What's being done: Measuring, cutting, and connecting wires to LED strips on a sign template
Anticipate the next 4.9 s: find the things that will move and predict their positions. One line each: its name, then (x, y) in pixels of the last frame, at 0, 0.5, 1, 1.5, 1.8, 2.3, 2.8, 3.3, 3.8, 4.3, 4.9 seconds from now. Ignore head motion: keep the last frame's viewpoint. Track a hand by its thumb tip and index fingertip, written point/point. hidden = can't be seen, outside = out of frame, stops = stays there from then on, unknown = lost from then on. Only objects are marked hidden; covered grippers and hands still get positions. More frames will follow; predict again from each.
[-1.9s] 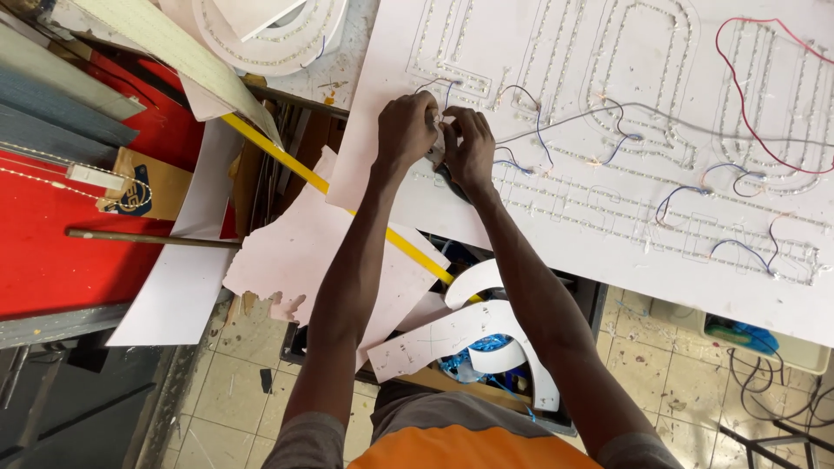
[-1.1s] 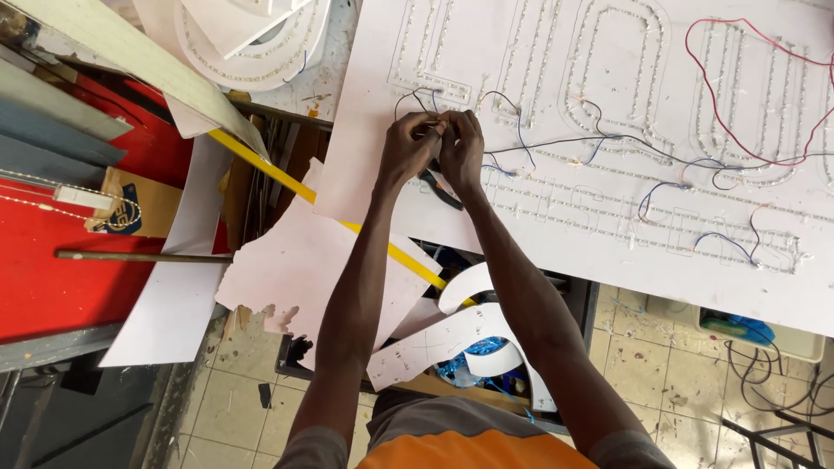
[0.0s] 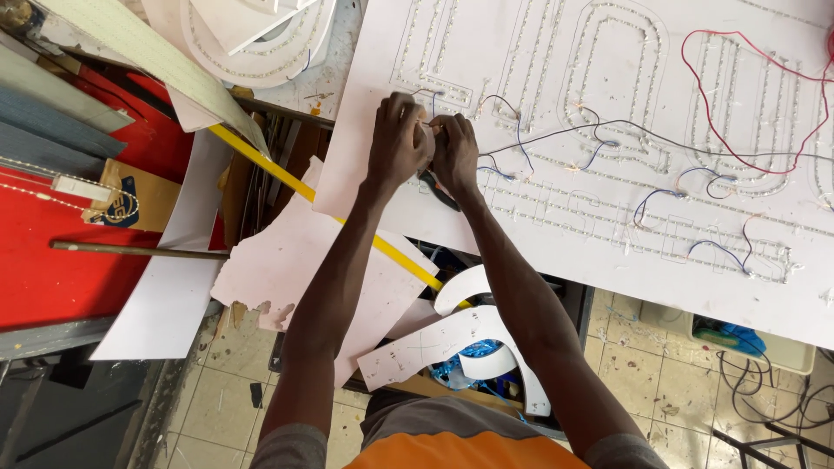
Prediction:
long black wire: (639, 126) (641, 139) (638, 137) (638, 133) (643, 137) (641, 133) (640, 140) (644, 140) (664, 144) (661, 144) (654, 149)
short black lead wire: (420, 91) (402, 99) (407, 98) (403, 98) (404, 97) (416, 92) (410, 94) (415, 91) stops
left hand: (417, 125)/(423, 118) (423, 131)/(427, 131) (420, 120)/(422, 121) (432, 131)/(428, 124) (424, 128)/(429, 132) (427, 118)/(437, 114) (426, 126)/(426, 124) (427, 123)/(431, 127) (432, 122)/(436, 118) (438, 120)/(435, 123) (429, 124)/(428, 128)

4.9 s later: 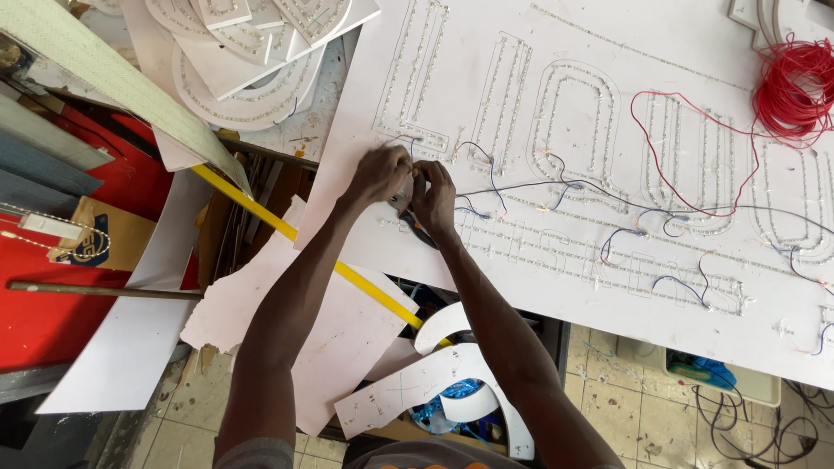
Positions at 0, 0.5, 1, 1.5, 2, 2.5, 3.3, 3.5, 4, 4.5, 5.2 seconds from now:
long black wire: (612, 194) (609, 191) (612, 198) (611, 174) (616, 178) (612, 183) (602, 166) (603, 165) (599, 164) (603, 168) (599, 228)
right hand: (419, 165)/(413, 168) (428, 163)/(421, 167) (428, 165)/(420, 163) (423, 166)/(417, 170) (430, 163)/(426, 166) (427, 165)/(421, 168) (421, 163)/(416, 168) (421, 164)/(416, 170) (419, 163)/(415, 169) (414, 165)/(411, 169) (486, 206)/(484, 199)

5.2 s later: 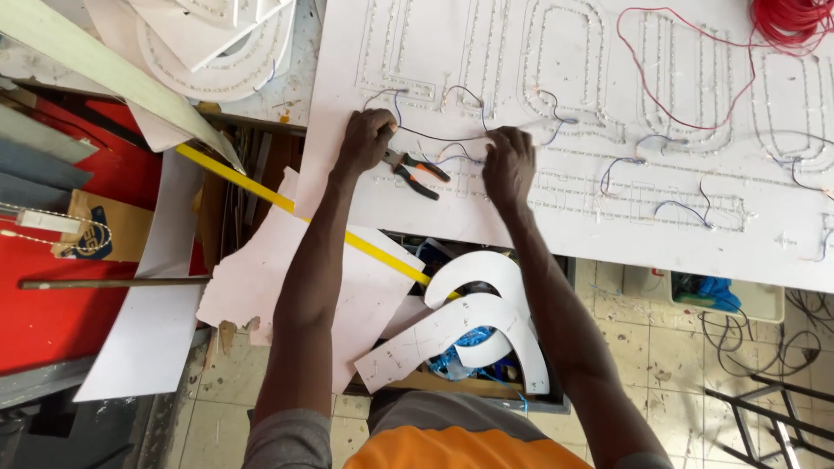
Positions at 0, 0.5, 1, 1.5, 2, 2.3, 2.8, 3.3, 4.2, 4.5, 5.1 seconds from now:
pliers with orange and black handles: (409, 169) (407, 174) (503, 259) (558, 293) (500, 247) (469, 175) (453, 174) (446, 159) (454, 143) (454, 134) (460, 134)
long black wire: (599, 156) (617, 150) (617, 150) (617, 150) (630, 147) (613, 128) (614, 133) (612, 133) (616, 123) (623, 115) (624, 92)
left hand: (395, 126)/(396, 130) (396, 120)/(391, 105) (409, 151)/(414, 143) (423, 163)/(413, 149) (423, 125)/(425, 131) (432, 131)/(433, 112) (424, 131)/(440, 108) (427, 123)/(433, 113) (430, 103)/(443, 96) (436, 110)/(438, 102) (437, 115)/(438, 104)
right hand: (483, 148)/(480, 141) (408, 191)/(410, 167) (496, 268)/(489, 236) (537, 300)/(532, 273) (486, 248)/(478, 226) (456, 179)/(454, 166) (442, 174)/(438, 167) (435, 160)/(432, 156) (440, 162)/(438, 138) (442, 143)/(442, 129) (451, 149)/(454, 136)

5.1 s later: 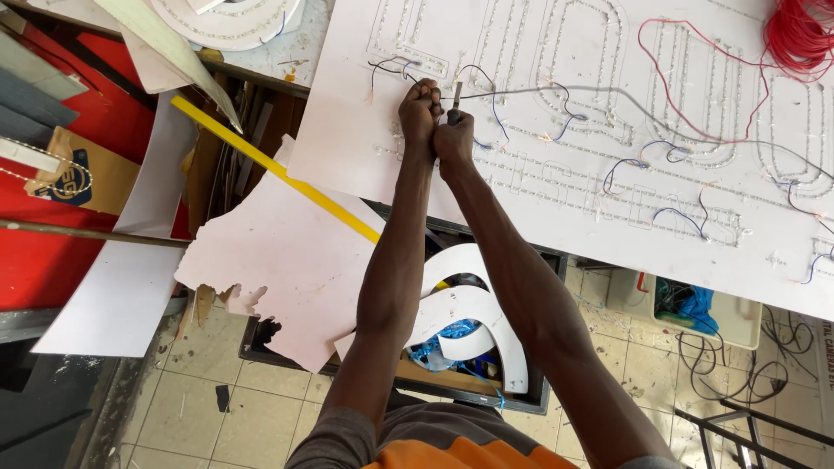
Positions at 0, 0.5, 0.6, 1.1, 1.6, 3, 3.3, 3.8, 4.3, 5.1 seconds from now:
pliers with orange and black handles: (455, 115) (460, 124) (460, 127) (478, 128) (516, 178) stops
long black wire: (628, 95) (600, 190) (606, 190) (617, 157) (596, 161) (583, 171) (599, 174) (610, 178) (617, 187) (612, 194)
short black lead wire: (472, 65) (472, 65) (472, 65) (472, 65) (472, 65) (472, 65) (456, 69) (450, 86) (459, 66) (458, 67)
left hand: (434, 98)/(436, 85) (424, 83)/(433, 83) (423, 84)/(425, 89) (438, 95)/(447, 100) (430, 94)/(433, 101) (433, 101)/(432, 109) (438, 100)/(444, 103) (441, 107)/(439, 98) (447, 109)/(442, 105) (441, 110)/(443, 106)
right hand: (446, 133)/(450, 120) (446, 144)/(447, 121) (445, 141)/(446, 120) (467, 151)/(458, 131) (479, 148)/(478, 131) (433, 129)/(429, 130) (449, 94)/(448, 98) (454, 89)/(448, 93) (457, 91)/(448, 97) (456, 95)/(449, 102)

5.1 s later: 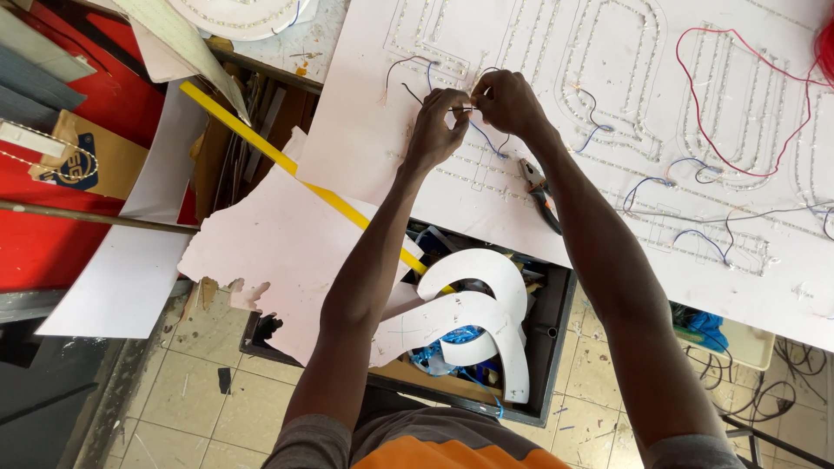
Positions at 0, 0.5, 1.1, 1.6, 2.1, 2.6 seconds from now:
long black wire: (641, 212) (644, 214) (634, 191) (628, 198) (631, 200) (639, 219)
right hand: (484, 98)/(476, 105) (491, 97)/(487, 90) (472, 112)/(478, 110) (496, 83)/(486, 80) (483, 100)/(480, 107) (487, 109)/(482, 119)

